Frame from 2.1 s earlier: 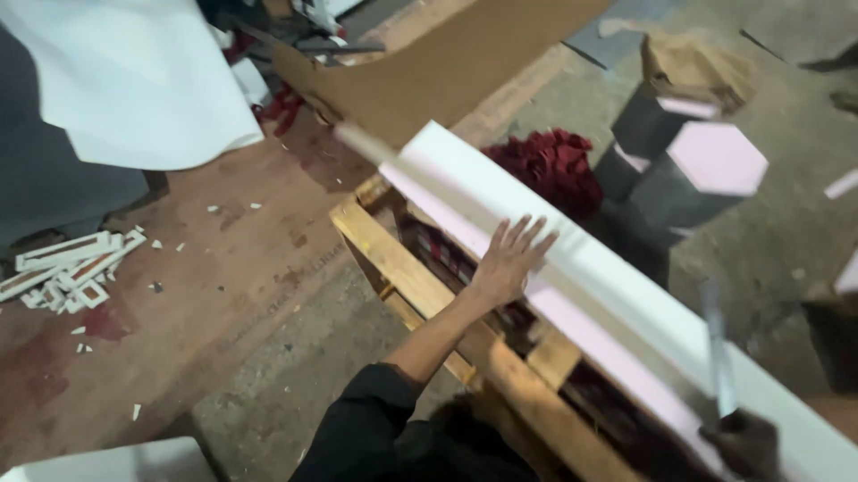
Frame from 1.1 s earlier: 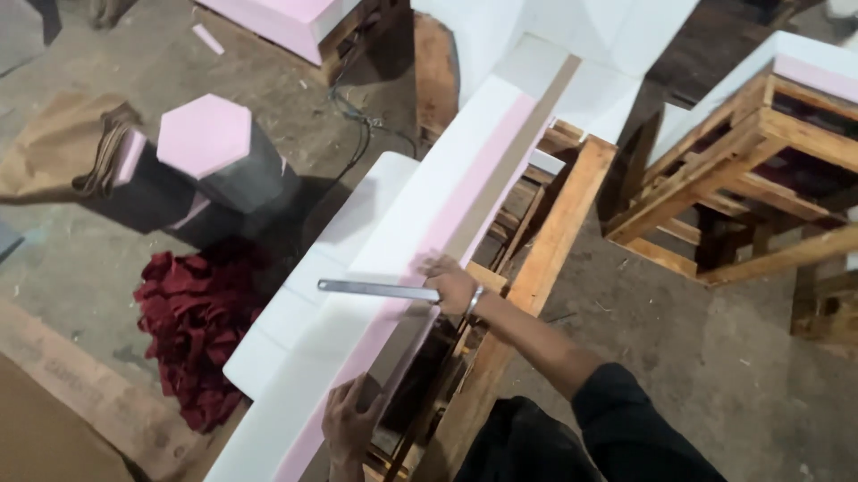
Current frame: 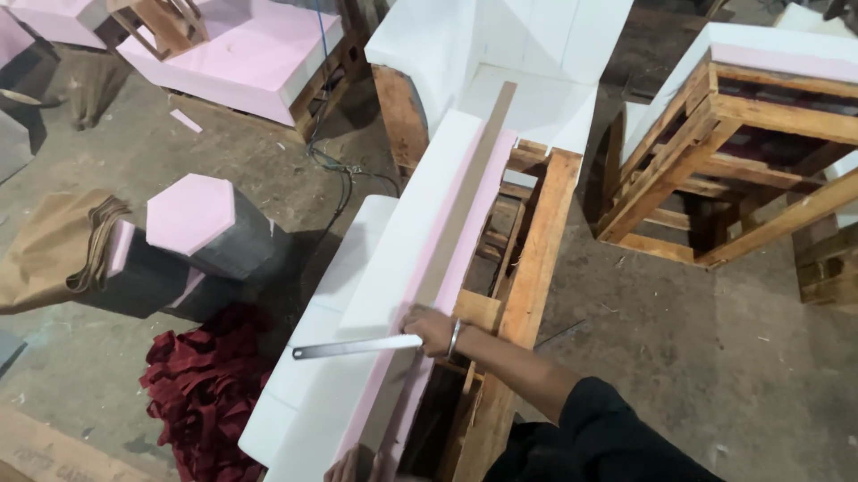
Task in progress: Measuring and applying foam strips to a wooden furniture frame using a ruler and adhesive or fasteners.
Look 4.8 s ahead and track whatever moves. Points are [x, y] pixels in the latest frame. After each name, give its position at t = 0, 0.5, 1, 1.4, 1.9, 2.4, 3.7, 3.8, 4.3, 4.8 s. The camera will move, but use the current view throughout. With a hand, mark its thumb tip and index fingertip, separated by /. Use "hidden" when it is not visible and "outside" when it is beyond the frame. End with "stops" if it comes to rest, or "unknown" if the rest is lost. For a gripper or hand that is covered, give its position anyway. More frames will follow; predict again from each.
long metal blade: [362, 347] [368, 338] [367, 337] [367, 335] [362, 317] [345, 321] [350, 344] [346, 341] [358, 290] [354, 271]
long brown cardboard strip: [424, 300] [429, 297] [429, 294] [424, 299] [383, 356] [366, 360] [404, 301] [401, 303] [411, 266] [387, 272]
left hand: [380, 445]/[376, 440] [382, 457]/[385, 448] [380, 449]/[380, 446] [384, 452]/[379, 448] outside outside unknown
right hand: [419, 343]/[410, 340] [425, 343]/[413, 336] [426, 342]/[415, 337] [422, 343]/[414, 337] [393, 353]/[405, 343] [389, 340]/[386, 333] [399, 351]/[389, 339] [393, 347]/[390, 338] [402, 312]/[398, 302] [386, 311]/[390, 293]

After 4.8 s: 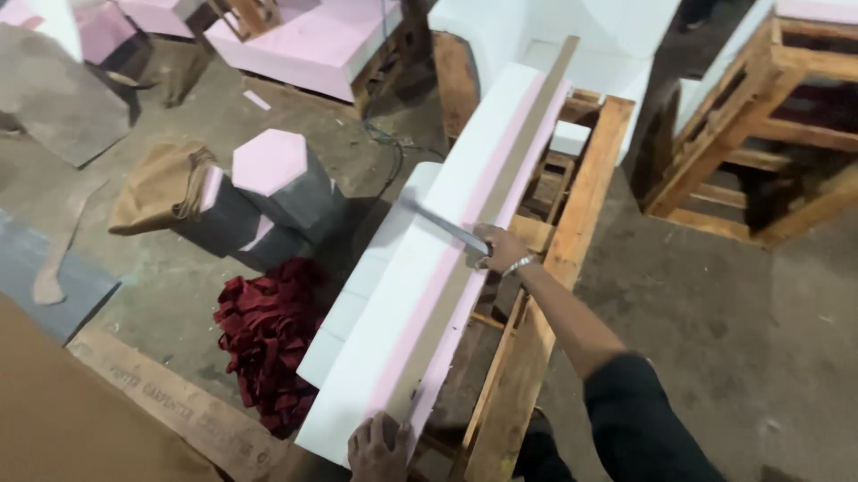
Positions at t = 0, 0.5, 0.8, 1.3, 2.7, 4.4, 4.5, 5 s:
long metal blade: [450, 229] [614, 238] [600, 177] [563, 129] hidden hidden hidden hidden
long brown cardboard strip: [483, 228] [458, 260] [480, 221] [502, 185] [495, 217] [460, 368] [463, 359] [454, 376]
left hand: [407, 429]/[381, 414] [452, 288]/[445, 268] [476, 244]/[485, 219] [482, 230]/[508, 187] [483, 223]/[498, 202] [443, 386]/[471, 341] [448, 375]/[474, 321] unknown
right hand: [480, 266]/[483, 249] [613, 264]/[609, 258] [590, 194]/[589, 178] [548, 161]/[561, 151] [517, 189]/[531, 175] [490, 323]/[504, 319] [477, 346]/[498, 334] outside/[452, 481]

